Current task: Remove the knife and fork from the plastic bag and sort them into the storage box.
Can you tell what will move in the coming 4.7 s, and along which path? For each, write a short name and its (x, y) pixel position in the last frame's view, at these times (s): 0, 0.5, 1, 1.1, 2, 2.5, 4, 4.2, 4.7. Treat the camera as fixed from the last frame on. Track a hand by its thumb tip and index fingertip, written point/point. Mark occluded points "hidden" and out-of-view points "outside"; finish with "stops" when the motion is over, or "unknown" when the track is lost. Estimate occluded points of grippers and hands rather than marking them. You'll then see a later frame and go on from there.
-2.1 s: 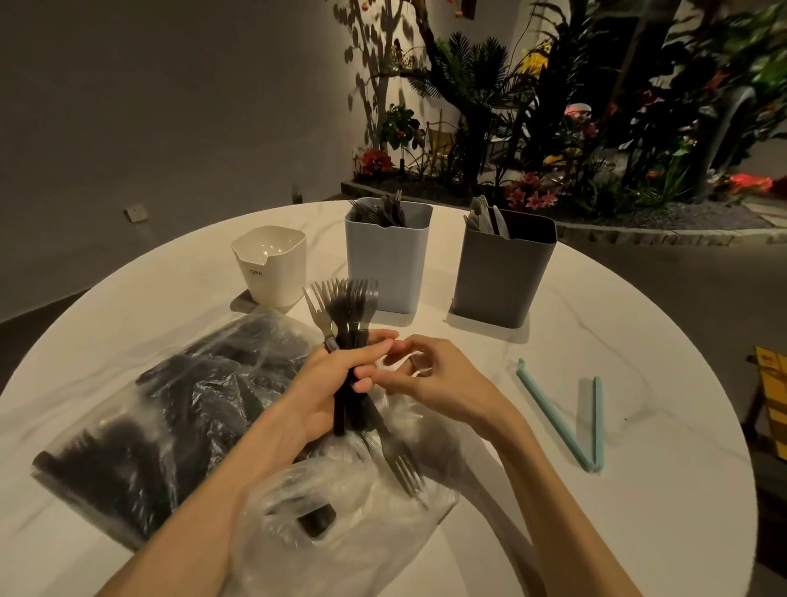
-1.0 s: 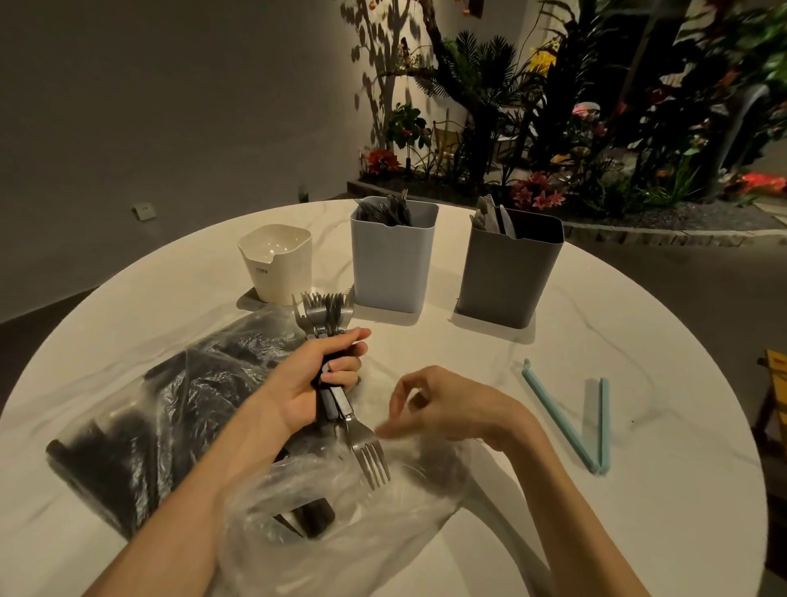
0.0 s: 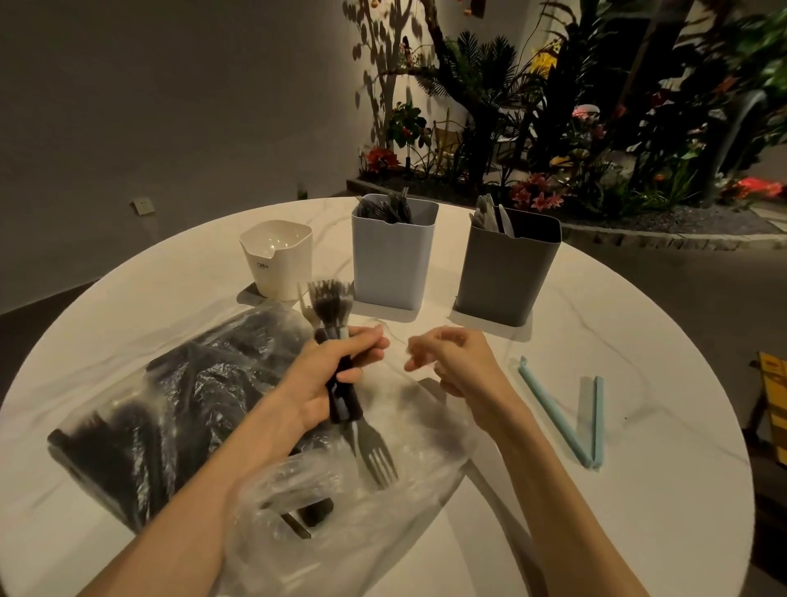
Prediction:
bunch of black plastic forks: (336, 348) (355, 354) (284, 300) (256, 284) (218, 294) (225, 272) (355, 343) (373, 350) (426, 319)
small clear plastic fork: hidden (413, 365) (381, 331) (346, 298) (258, 227) hidden hidden hidden hidden
single black plastic fork: (360, 428) (365, 444) (318, 376) (293, 360) (260, 349) (269, 334) (438, 303) (469, 311) (436, 294)
left hand: (384, 334)/(380, 338) (400, 349)/(406, 352) (325, 281)/(334, 282) (291, 263)/(302, 263) (243, 266)/(251, 265) (236, 248)/(256, 245) (382, 315)/(401, 318) (410, 331)/(414, 337) (434, 353)/(444, 300)
right hand: (410, 336)/(408, 349) (413, 316)/(403, 347) (358, 222)/(345, 267) (331, 189)/(320, 237) (256, 187)/(264, 209) (257, 190)/(265, 216) (449, 296)/(442, 298) (490, 287)/(469, 294) (389, 308)/(401, 305)

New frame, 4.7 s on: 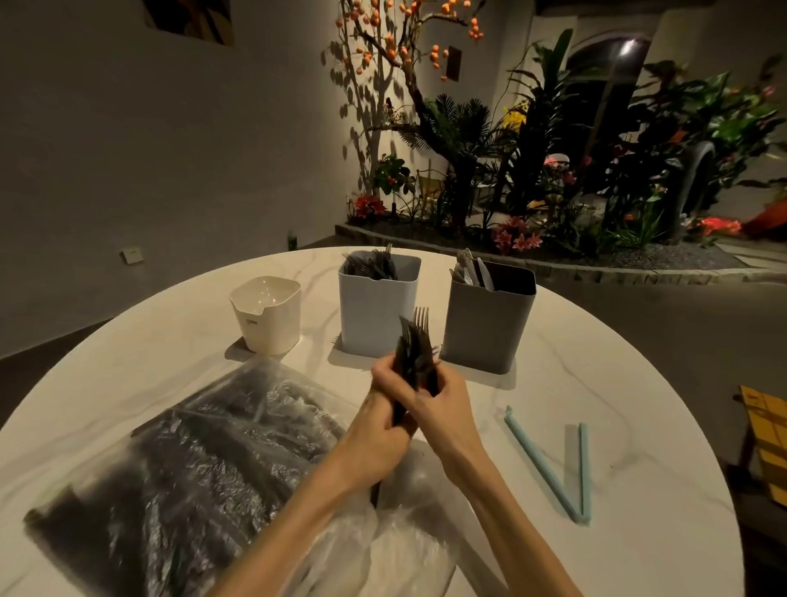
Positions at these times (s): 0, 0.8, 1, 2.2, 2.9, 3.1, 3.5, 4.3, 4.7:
bunch of black plastic forks: (411, 375) (444, 388) (459, 378) (430, 393) (439, 398) (452, 392) (456, 386) (417, 393) (398, 291)
single black plastic knife: hidden (408, 403) (387, 389) (388, 411) (363, 397) (366, 398) (362, 399) (350, 396) (358, 231)
left hand: (419, 408)/(427, 356) (426, 391)/(448, 398) (408, 378)/(429, 381) (431, 418)/(429, 418) (398, 400)/(406, 390) (413, 396)/(412, 387) (409, 409)/(406, 385) (377, 375)/(393, 372) (424, 259)/(402, 246)
right hand: (374, 367)/(386, 363) (441, 337)/(439, 356) (459, 330)/(442, 351) (404, 355)/(415, 342) (404, 356)/(405, 389) (424, 346)/(421, 389) (415, 335)/(429, 374) (374, 377)/(381, 398) (365, 281)/(364, 292)

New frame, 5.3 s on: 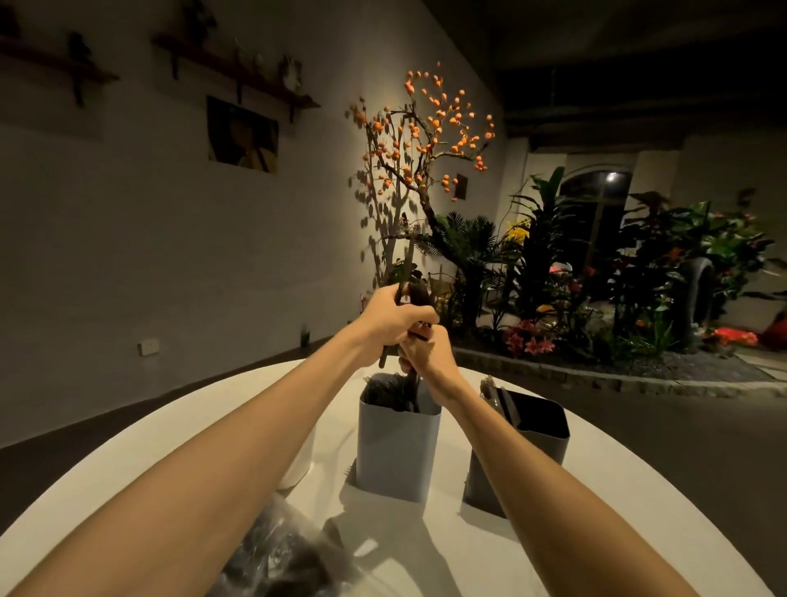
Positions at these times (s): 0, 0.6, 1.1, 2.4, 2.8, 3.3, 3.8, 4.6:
clear plastic cutlery bag: (289, 560) (289, 560) (289, 560) (289, 560) (289, 560) outside outside outside
bunch of black plastic forks: (413, 336) (408, 394) stops
single black plastic knife: (397, 302) (369, 339) (391, 380) hidden hidden hidden hidden hidden
left hand: (433, 321)/(429, 309) (399, 339)/(400, 337) (406, 359)/(428, 388) (405, 504)/(417, 495) outside outside outside/(147, 594) outside/(221, 554)
right hand: (403, 334)/(396, 346) (399, 348)/(411, 327) (398, 314)/(399, 305) (458, 451)/(454, 447) outside outside outside outside

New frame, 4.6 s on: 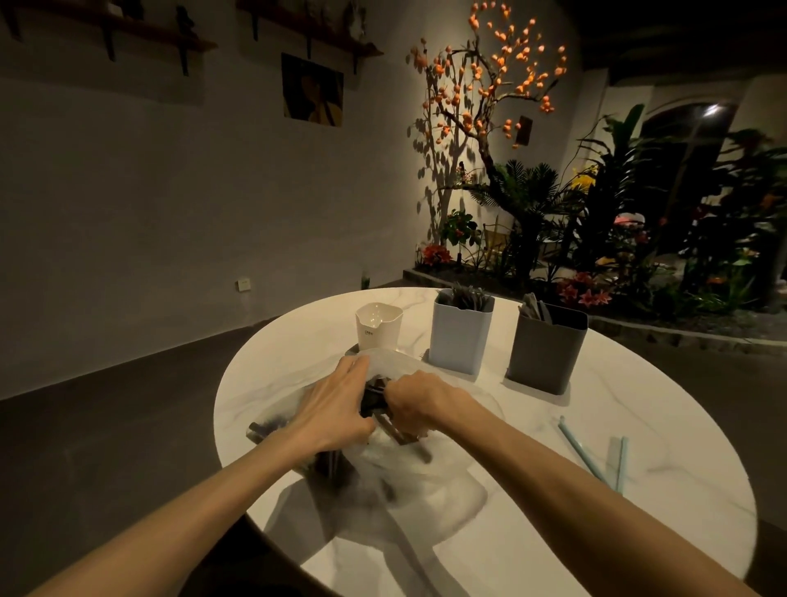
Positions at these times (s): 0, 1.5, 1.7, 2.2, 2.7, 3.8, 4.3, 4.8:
clear plastic cutlery bag: (363, 449) (385, 439) stops
second bunch of black plastic forks: (387, 404) (480, 370) (449, 391) (440, 400) (433, 401) (450, 408) (449, 406) (457, 409)
left hand: (378, 415)/(375, 353) (483, 368)/(477, 379) (480, 380)/(474, 387) (452, 379)/(466, 382) (453, 385)/(460, 375) (470, 373)/(483, 385) (451, 378)/(469, 378) (468, 381)/(478, 382)
right hand: (398, 413)/(401, 411) (490, 392)/(482, 393) (457, 408)/(457, 391) (465, 400)/(456, 403) (481, 389)/(473, 392) (469, 371)/(471, 383) (447, 405)/(460, 397) (477, 379)/(467, 390)

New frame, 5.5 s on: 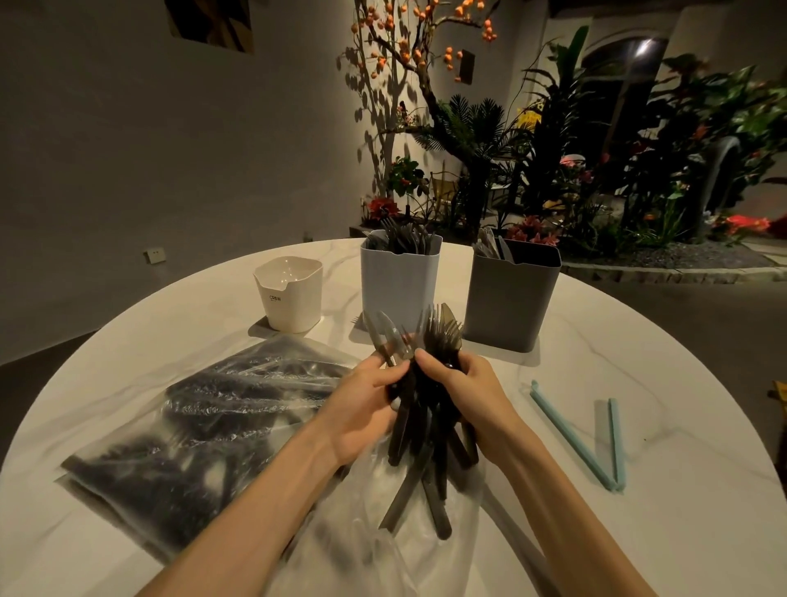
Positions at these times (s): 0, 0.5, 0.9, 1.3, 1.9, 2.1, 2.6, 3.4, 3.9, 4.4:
second bunch of black plastic forks: (433, 394) (436, 395) (458, 383) (465, 376) (529, 330) (547, 334) (451, 377) (422, 388) (322, 353) (287, 338)
bunch of black plastic knives: (393, 369) (393, 376) (332, 358) (380, 404) (389, 415) (364, 408) (374, 390) (384, 437) (364, 405) (414, 383)
left hand: (409, 363)/(425, 349) (408, 363)/(418, 345) (344, 306)/(354, 299) (458, 409)/(415, 390) (456, 439)/(441, 401) (431, 408)/(422, 398) (429, 355)/(431, 364) (448, 397)/(457, 418) (343, 323)/(349, 323) (298, 313)/(307, 309)
right hand: (418, 344)/(414, 356) (416, 357)/(420, 360) (460, 341)/(449, 346) (473, 338)/(460, 337) (533, 309)/(521, 305) (563, 315)/(541, 313) (437, 331)/(427, 350) (421, 322)/(412, 336) (392, 375)/(391, 387) (411, 387)/(405, 410)

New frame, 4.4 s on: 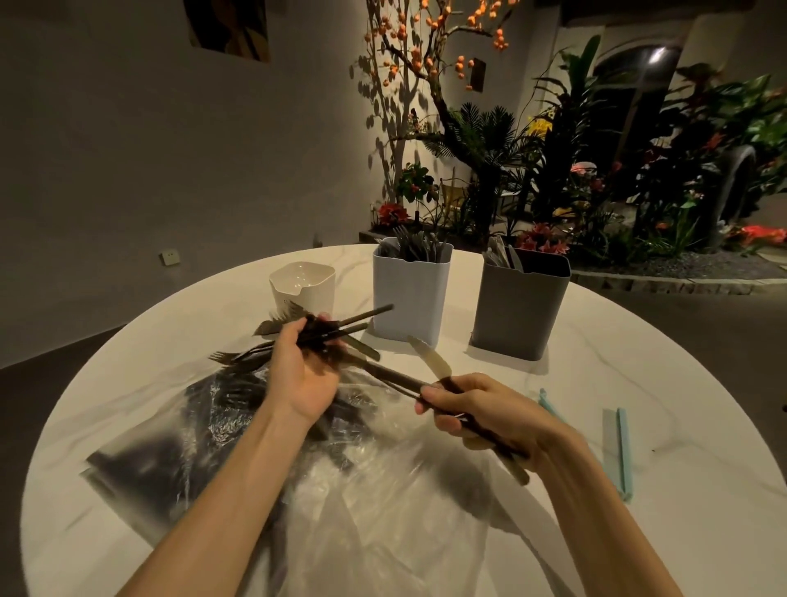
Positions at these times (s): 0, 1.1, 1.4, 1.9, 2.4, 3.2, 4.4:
second bunch of black plastic forks: (301, 341) (385, 335) (414, 344) (389, 339) (376, 322) (416, 365) (393, 393)
bunch of black plastic knives: (424, 388) (430, 378) (470, 356) (457, 367) (502, 360) (490, 377) (486, 374)
left hand: (312, 318)/(321, 314) (415, 322)/(403, 361) (445, 350)/(444, 364) (423, 326)/(413, 359) (420, 309)/(398, 352) (442, 358)/(449, 347) (433, 373)/(474, 385)
right hand: (421, 392)/(415, 414) (412, 350)/(402, 368) (452, 318)/(439, 328) (444, 332)/(418, 344) (459, 315)/(477, 367) (437, 344)/(440, 320) (443, 335)/(432, 352)

